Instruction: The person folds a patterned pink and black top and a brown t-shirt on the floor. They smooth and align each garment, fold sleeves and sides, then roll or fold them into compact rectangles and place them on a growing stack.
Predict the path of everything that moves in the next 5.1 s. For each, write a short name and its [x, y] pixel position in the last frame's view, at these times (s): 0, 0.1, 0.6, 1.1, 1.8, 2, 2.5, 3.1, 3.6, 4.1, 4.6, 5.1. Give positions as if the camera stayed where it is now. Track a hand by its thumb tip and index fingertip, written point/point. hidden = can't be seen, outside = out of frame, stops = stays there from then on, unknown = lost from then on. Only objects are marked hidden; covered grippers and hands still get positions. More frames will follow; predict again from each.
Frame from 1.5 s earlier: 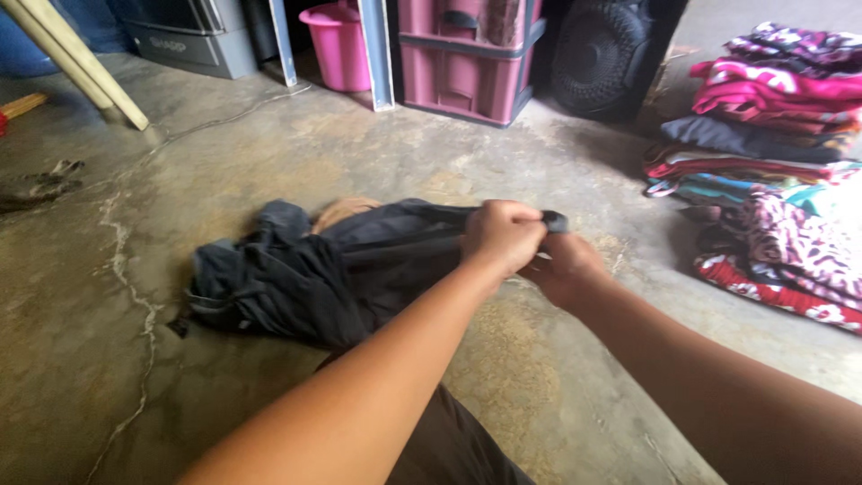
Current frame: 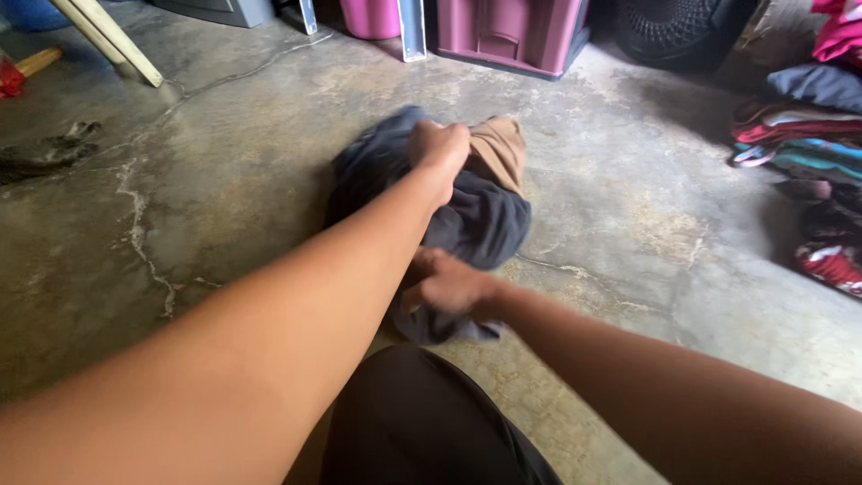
brown t-shirt: [497, 151] [524, 178] [526, 247] [687, 278] outside outside hidden hidden hidden hidden hidden hidden
heap of dark gray clothes: [438, 222] [440, 229] [444, 241] [288, 244] [291, 306] stops
left hand: [462, 140]/[460, 147] [481, 155]/[484, 168] [421, 209]/[424, 207] [362, 221]/[349, 206] [694, 319]/[630, 235] [768, 283]/[710, 240] [757, 280]/[734, 289] [794, 242]/[823, 260] [821, 282]/[753, 216] [781, 293]/[709, 203] [821, 300]/[765, 300] [679, 250]/[671, 222]
right hand: [406, 310]/[378, 266] [434, 282]/[412, 261] [542, 250]/[544, 246] [727, 250]/[744, 244] [774, 259]/[757, 248] outside/[834, 203] outside outside/[842, 374] outside [803, 356]/[798, 309] outside/[831, 280] [846, 367]/[827, 363]

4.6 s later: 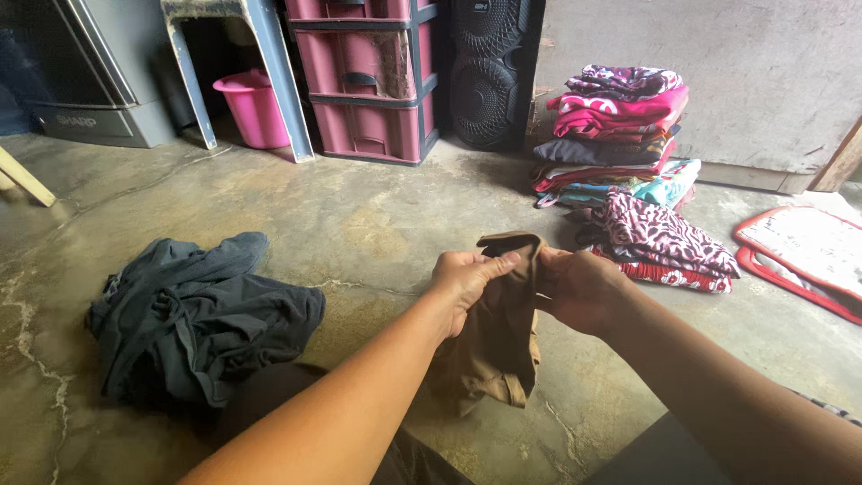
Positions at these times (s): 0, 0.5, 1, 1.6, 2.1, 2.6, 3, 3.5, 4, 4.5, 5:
brown t-shirt: [496, 323] [502, 337] [506, 317] [523, 324] [511, 325] [492, 329] [517, 307] [504, 295] [533, 328] [538, 327] [513, 309]
left hand: [515, 261]/[502, 271] [457, 252]/[453, 237] [477, 296]/[470, 274] [458, 273]/[449, 259] [453, 274]/[460, 276] [470, 238]/[476, 245] [502, 206]/[511, 222] [467, 215]/[463, 231] [524, 263]/[519, 267] [526, 268]/[520, 272] [487, 218]/[494, 232]
right hand: [545, 252]/[527, 252] [543, 298]/[548, 303] [552, 247]/[524, 254] [554, 302]/[554, 298] [556, 240]/[540, 253] [548, 275]/[555, 258] [538, 269]/[532, 271] [568, 200]/[561, 211] [563, 208]/[555, 219] [571, 210]/[560, 222] [538, 258]/[536, 251]

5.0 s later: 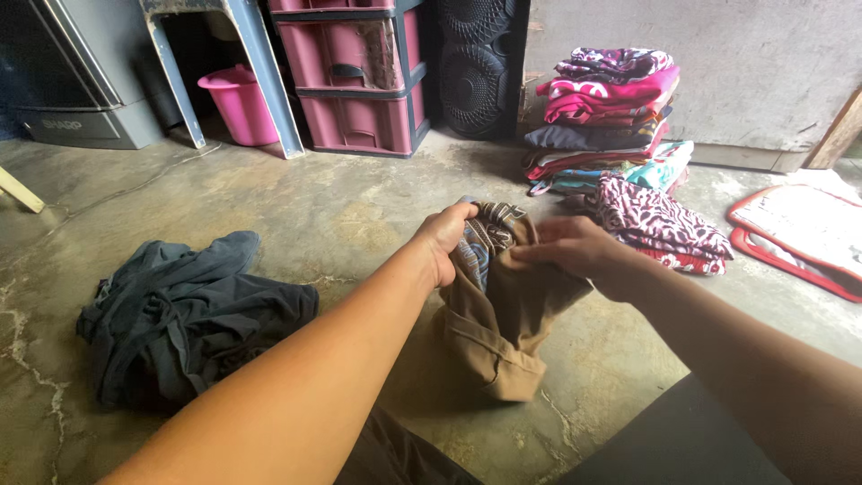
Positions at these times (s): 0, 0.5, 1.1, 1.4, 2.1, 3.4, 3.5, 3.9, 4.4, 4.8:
brown t-shirt: [505, 299] [485, 314] [462, 325] [491, 315] [476, 318] [482, 315] [481, 315] [484, 316] [467, 306] [481, 325]
left hand: [476, 209]/[484, 222] [476, 203]/[490, 219] [464, 235]/[443, 228] [461, 229]/[465, 235] [433, 206]/[438, 218] [452, 200]/[450, 211] [463, 206]/[460, 218] [504, 248]/[496, 252] [447, 158]/[455, 166] [443, 222]/[432, 226]
right hand: [528, 247]/[527, 240] [542, 235]/[547, 228] [539, 230]/[539, 222] [541, 185]/[529, 194] [554, 242]/[547, 244] [554, 191]/[531, 202] [556, 194]/[530, 203] [555, 186]/[526, 197] [496, 312]/[499, 304] [531, 253]/[521, 258]

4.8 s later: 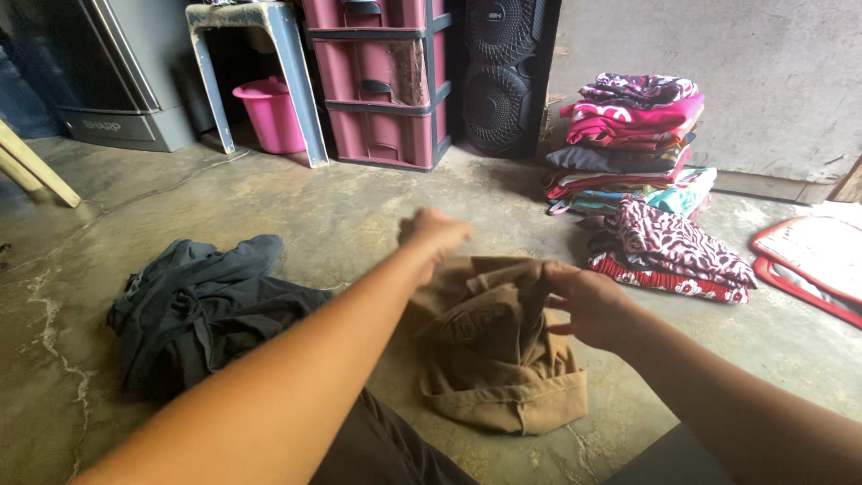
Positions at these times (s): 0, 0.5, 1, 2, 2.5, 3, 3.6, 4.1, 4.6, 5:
brown t-shirt: [496, 339] [517, 336] [514, 342] [520, 351] [516, 341] [512, 340] [516, 351] [512, 345] [489, 353] [463, 352]
left hand: [463, 236]/[451, 240] [500, 276]/[488, 285] [482, 252]/[466, 263] [499, 263]/[498, 268] [479, 283]/[471, 286] [473, 256]/[474, 267] [480, 235]/[483, 250] [498, 260]/[477, 258] [422, 281]/[407, 275] [515, 326]/[503, 320]
right hand: [548, 270]/[538, 275] [558, 232]/[538, 246] [560, 246]/[539, 257] [532, 293]/[532, 280] [550, 263]/[547, 253] [557, 259]/[551, 247] [518, 299]/[527, 292] [525, 231]/[513, 230] [548, 378]/[546, 372] [551, 318]/[539, 322]

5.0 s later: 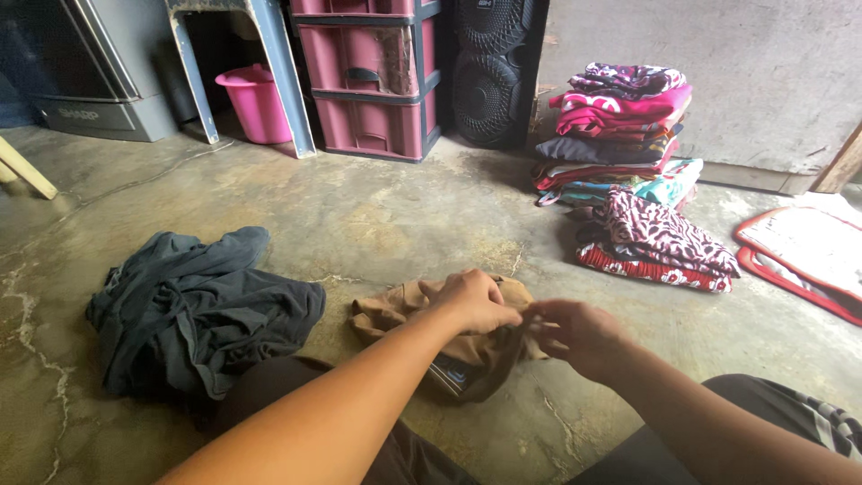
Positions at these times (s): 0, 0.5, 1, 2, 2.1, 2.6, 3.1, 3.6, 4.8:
brown t-shirt: [458, 344] [505, 324] [509, 341] [507, 298] [499, 289] [488, 335] [492, 334] [483, 326] [486, 328]
left hand: [510, 317]/[498, 311] [465, 342]/[449, 328] [464, 323]/[470, 320] [380, 232]/[378, 227] [374, 216]/[370, 218] [414, 313]/[415, 305] [468, 346]/[469, 326] [427, 279]/[427, 286] [380, 276]/[367, 273]
right hand: [546, 309]/[534, 313] [604, 245]/[592, 229] [635, 323]/[627, 327] [643, 251]/[639, 243] [645, 237]/[644, 231] [615, 334]/[614, 325] [580, 336]/[580, 323] [564, 347]/[565, 337] [619, 295]/[613, 304]

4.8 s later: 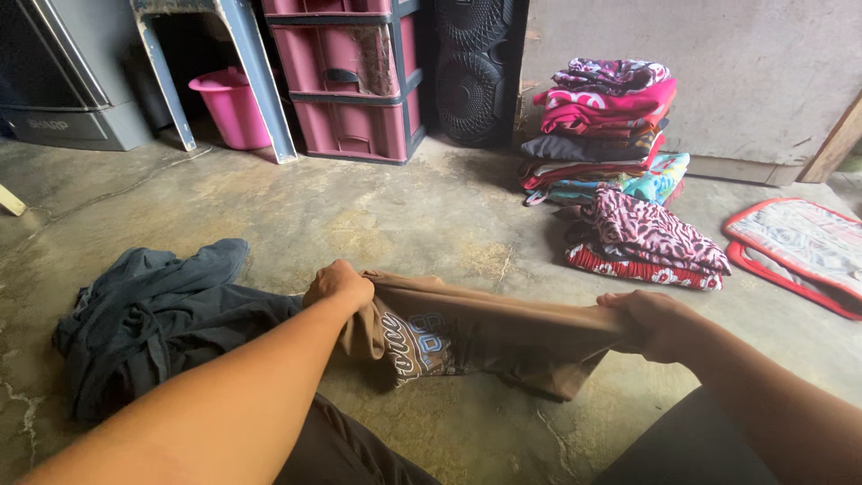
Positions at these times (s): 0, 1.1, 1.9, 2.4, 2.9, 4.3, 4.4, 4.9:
brown t-shirt: [471, 334] [463, 331] [483, 215] [474, 300] [476, 303] [506, 295] stops
left hand: [359, 284]/[346, 282] [324, 309]/[306, 300] [312, 151]/[336, 136] [338, 332]/[332, 334] [359, 313]/[349, 313] [404, 268]/[409, 276] [403, 270]/[411, 275] [404, 289]/[402, 285]
right hand: [606, 294]/[600, 304] [624, 297]/[615, 305] [634, 200]/[638, 152] [633, 349]/[633, 341] [658, 367]/[648, 354] [443, 301]/[448, 292] [438, 306]/[444, 302] [427, 308]/[440, 306]

